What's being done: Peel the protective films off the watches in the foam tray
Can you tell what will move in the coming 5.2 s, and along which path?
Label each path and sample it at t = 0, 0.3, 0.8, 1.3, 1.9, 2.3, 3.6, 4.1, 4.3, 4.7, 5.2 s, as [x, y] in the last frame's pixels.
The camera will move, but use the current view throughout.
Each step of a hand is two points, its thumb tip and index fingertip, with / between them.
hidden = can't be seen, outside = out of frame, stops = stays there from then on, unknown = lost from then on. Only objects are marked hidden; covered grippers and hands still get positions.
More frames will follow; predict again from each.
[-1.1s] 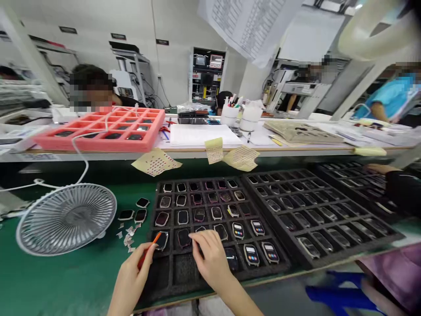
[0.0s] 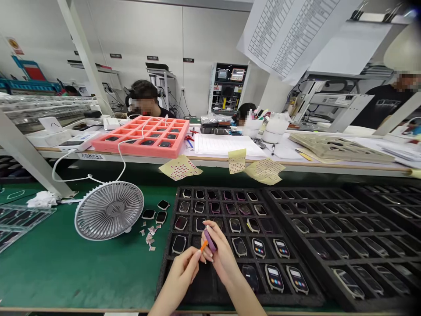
orange pry stick: [203, 247] [205, 248] [204, 248] [166, 242] [145, 242] [157, 243] [213, 254] [207, 247] [199, 246] [155, 239] [147, 241]
purple smartwatch: [210, 240] [211, 243] [210, 245] [212, 234] [200, 244] stops
silver smartwatch: [220, 243] [220, 243] [220, 243] [220, 243] [220, 243] [216, 245] [219, 250] [215, 248] [211, 248] [222, 244] [221, 243]
left hand: [202, 251]/[203, 266] [204, 251]/[206, 268] [203, 250]/[202, 268] [177, 240]/[171, 257] [150, 241]/[148, 247] [164, 241]/[163, 243] [213, 255]/[214, 274] [211, 247]/[207, 262] [205, 244]/[200, 258] [162, 241]/[153, 258] [153, 240]/[152, 247]
right hand: [208, 226]/[204, 224] [208, 229]/[206, 227] [206, 230]/[202, 229] [206, 230]/[206, 220] [218, 241]/[216, 223] [216, 243]/[211, 230] [217, 234]/[215, 243] [216, 237]/[213, 237] [216, 238]/[212, 235] [224, 239]/[221, 236] [236, 242]/[235, 237]

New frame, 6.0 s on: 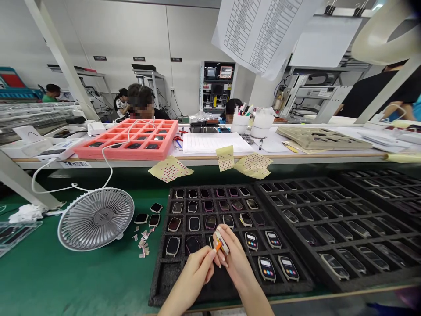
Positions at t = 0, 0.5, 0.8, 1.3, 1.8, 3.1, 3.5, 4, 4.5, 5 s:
orange pry stick: [217, 248] [217, 249] [216, 248] [203, 246] [187, 242] [144, 239] [213, 250] [225, 234] [216, 236] [218, 241]
silver smartwatch: [222, 242] [222, 245] [220, 246] [214, 246] [200, 245] [232, 242] [232, 242] [230, 237] [228, 229] [229, 230]
left hand: [217, 249]/[217, 268] [216, 249]/[218, 270] [215, 249]/[216, 266] [209, 244]/[204, 259] [195, 240]/[189, 255] [153, 238]/[150, 236] [222, 255]/[222, 243] [237, 246]/[234, 233] [230, 226]/[226, 232] [226, 225]/[220, 235]
right hand: [219, 229]/[218, 231] [218, 230]/[218, 233] [216, 232]/[215, 232] [217, 233]/[216, 231] [204, 239]/[203, 231] [249, 234]/[251, 230] [253, 233]/[252, 227] [250, 236]/[246, 231] [237, 241]/[234, 231] [239, 240]/[234, 231]

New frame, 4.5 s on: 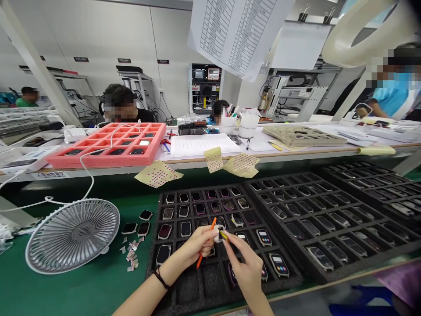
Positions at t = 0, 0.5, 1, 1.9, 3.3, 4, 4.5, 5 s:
orange pry stick: [207, 241] [209, 247] [210, 255] [211, 259] [213, 245] [228, 241] [228, 242] [230, 247]
silver smartwatch: [218, 233] [219, 234] [218, 234] [222, 241] [225, 242] hidden hidden hidden
silver smartwatch: [242, 239] hidden hidden hidden [244, 239] [234, 236] [234, 240] [235, 245]
left hand: [220, 230]/[216, 236] [216, 230]/[211, 240] [213, 228]/[205, 247] [217, 232]/[210, 251] [234, 252]/[231, 238] [226, 243]/[227, 260] [228, 243]/[227, 261] [231, 247]/[229, 267]
right hand: [227, 244]/[223, 235] [230, 243]/[223, 235] [218, 246]/[217, 225] [227, 243]/[221, 227] [245, 238]/[245, 225] [233, 227]/[230, 225] [232, 227]/[232, 232] [231, 231]/[229, 233]

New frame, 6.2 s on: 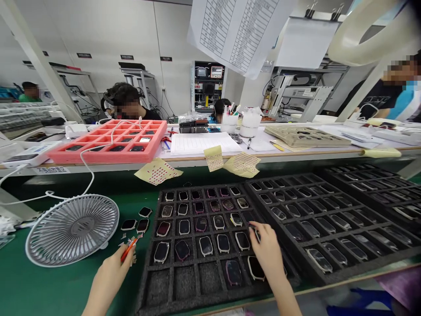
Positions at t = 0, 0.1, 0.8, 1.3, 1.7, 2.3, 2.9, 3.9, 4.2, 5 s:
orange pry stick: [128, 250] [125, 252] [191, 247] [221, 252] [222, 251] [219, 249] [166, 241] [124, 253] [194, 253] [221, 258]
silver smartwatch: [257, 234] [262, 234] [254, 234] [226, 246] [228, 245] [225, 247] [247, 233] [261, 238] stops
silver smartwatch: [278, 266] [278, 266] [278, 266] [278, 266] [278, 266] [278, 266] [278, 266] [274, 261] [247, 251] [225, 257]
left hand: [139, 246]/[127, 256] [136, 247]/[127, 252] [190, 253]/[194, 256] [219, 253]/[220, 275] [220, 253]/[221, 273] [218, 250]/[219, 271] [173, 246]/[174, 252] [126, 256]/[129, 255] [189, 260]/[193, 267] [218, 261]/[219, 284]
right hand: [251, 231]/[248, 226] [257, 231]/[255, 227] [251, 229]/[249, 222] [225, 230]/[225, 236] [227, 228]/[226, 234] [221, 231]/[221, 236] [246, 227]/[245, 225] [266, 255]/[265, 248] [246, 242]/[243, 239] [221, 236]/[220, 243]

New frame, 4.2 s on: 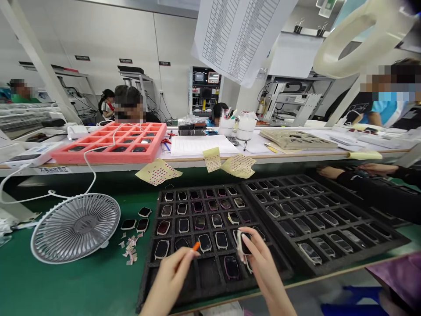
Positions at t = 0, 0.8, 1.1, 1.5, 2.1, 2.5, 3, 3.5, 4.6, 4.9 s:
orange pry stick: [195, 248] [220, 251] [220, 252] [218, 252] [217, 245] [181, 243] [124, 249] [153, 246] [225, 255] [223, 258]
silver smartwatch: [245, 243] [224, 247] [226, 247] [224, 247] [223, 245] [237, 242] [272, 257] stops
silver smartwatch: [254, 261] [254, 261] [254, 261] [254, 261] [254, 261] [254, 261] [254, 261] [251, 258] [231, 245] [230, 247]
left hand: [190, 253]/[194, 261] [218, 253]/[219, 275] [218, 253]/[219, 275] [217, 252]/[218, 273] [216, 246]/[216, 266] [187, 243]/[183, 256] [131, 251]/[127, 252] [162, 244]/[160, 245] [223, 255]/[225, 278] [223, 258]/[224, 281]
right hand: [243, 236]/[240, 234] [221, 230]/[220, 237] [222, 230]/[222, 237] [222, 231]/[221, 237] [219, 230]/[219, 242] [240, 237]/[237, 235] [262, 251]/[263, 252] [245, 258]/[245, 250] [229, 235]/[227, 239] [226, 238]/[226, 245]

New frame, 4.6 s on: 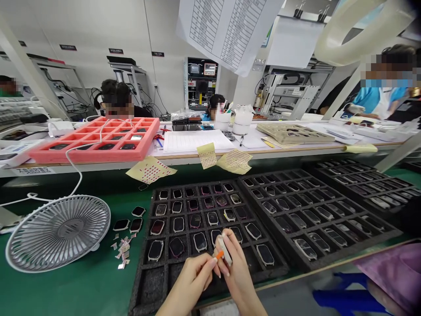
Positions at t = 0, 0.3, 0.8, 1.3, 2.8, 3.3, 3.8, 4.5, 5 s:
orange pry stick: [219, 256] [217, 259] [217, 258] [187, 256] [138, 254] [209, 251] [210, 253] [210, 256] [210, 257]
silver smartwatch: [224, 250] [223, 252] [221, 255] [232, 251] [248, 263] stops
purple smartwatch: [227, 265] [227, 265] [227, 265] [227, 265] [224, 266] [216, 249] [216, 250] stops
left hand: [217, 257]/[219, 279] [217, 259]/[218, 283] [215, 259]/[219, 279] [193, 252]/[189, 269] [146, 250]/[148, 258] [208, 252]/[208, 277] [208, 254]/[208, 279] [209, 255]/[209, 280] [209, 259]/[210, 281]
right hand: [223, 235]/[222, 238] [220, 239]/[220, 245] [220, 238]/[220, 244] [232, 242]/[230, 239] [219, 264]/[218, 249] [215, 233]/[211, 233] [213, 232]/[213, 239] [213, 235]/[214, 241] [211, 238]/[208, 239]

